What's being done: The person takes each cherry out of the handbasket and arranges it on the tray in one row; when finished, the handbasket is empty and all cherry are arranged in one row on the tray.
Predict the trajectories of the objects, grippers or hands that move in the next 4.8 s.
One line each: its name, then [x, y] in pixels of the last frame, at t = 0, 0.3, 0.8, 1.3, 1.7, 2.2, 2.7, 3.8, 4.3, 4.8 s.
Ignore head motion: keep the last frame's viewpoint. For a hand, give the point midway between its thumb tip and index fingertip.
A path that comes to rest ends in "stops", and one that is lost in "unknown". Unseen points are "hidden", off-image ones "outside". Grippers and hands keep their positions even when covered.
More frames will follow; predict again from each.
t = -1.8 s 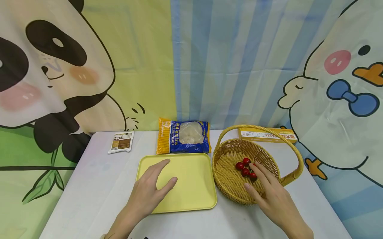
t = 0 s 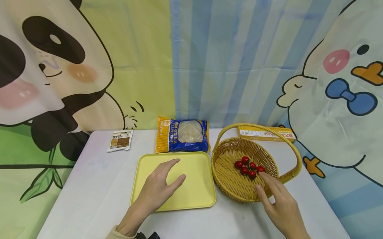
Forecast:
left hand: [181, 168] [181, 168] [185, 168] [189, 168] [189, 168] [192, 168] [199, 170] [208, 172] [215, 171] [221, 170]
right hand: [256, 180] [260, 181] [265, 183] [272, 183] [275, 181] [282, 185] [283, 184] [280, 179] stops

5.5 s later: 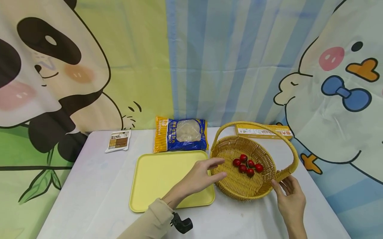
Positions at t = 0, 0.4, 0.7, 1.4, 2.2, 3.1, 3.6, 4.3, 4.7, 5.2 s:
left hand: [226, 167] [229, 167] [231, 166] [234, 165] [234, 165] [236, 164] [237, 162] stops

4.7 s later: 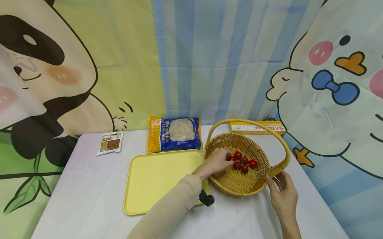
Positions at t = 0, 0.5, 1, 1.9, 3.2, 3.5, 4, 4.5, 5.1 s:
red cherry: [232, 159] [232, 159] [232, 159] [231, 157] [225, 157] [225, 158] [224, 161] [218, 161] [210, 160]
left hand: [232, 159] [232, 158] [232, 159] [233, 158] [231, 157] [228, 158] [226, 161] [219, 162] [210, 161]

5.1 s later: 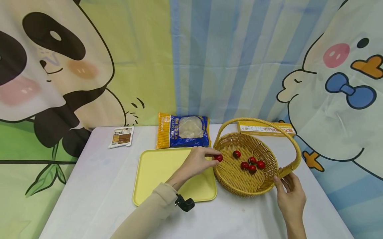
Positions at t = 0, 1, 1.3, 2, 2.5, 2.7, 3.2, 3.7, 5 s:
red cherry: [219, 158] [204, 159] [195, 158] [185, 159] [173, 159] [170, 159] [165, 160] [160, 160] hidden
left hand: [219, 159] [203, 160] [195, 160] [185, 161] [173, 161] [169, 161] [164, 162] [158, 162] [171, 155]

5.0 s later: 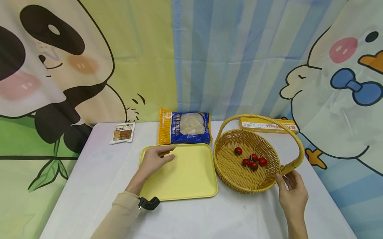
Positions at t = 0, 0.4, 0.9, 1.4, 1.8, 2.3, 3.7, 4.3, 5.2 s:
left hand: [172, 152] [194, 150] [216, 151] [233, 148] [241, 146] [246, 145] [241, 149] stops

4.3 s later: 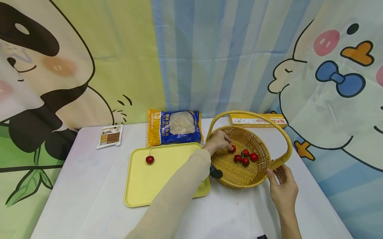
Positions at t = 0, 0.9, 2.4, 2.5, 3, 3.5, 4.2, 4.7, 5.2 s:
red cherry: [232, 149] [233, 148] [237, 146] [238, 146] [228, 147] [213, 149] [182, 152] [171, 155] [163, 155]
left hand: [232, 146] [232, 147] [238, 146] [237, 146] [228, 148] [213, 150] [181, 153] [170, 156] [162, 156]

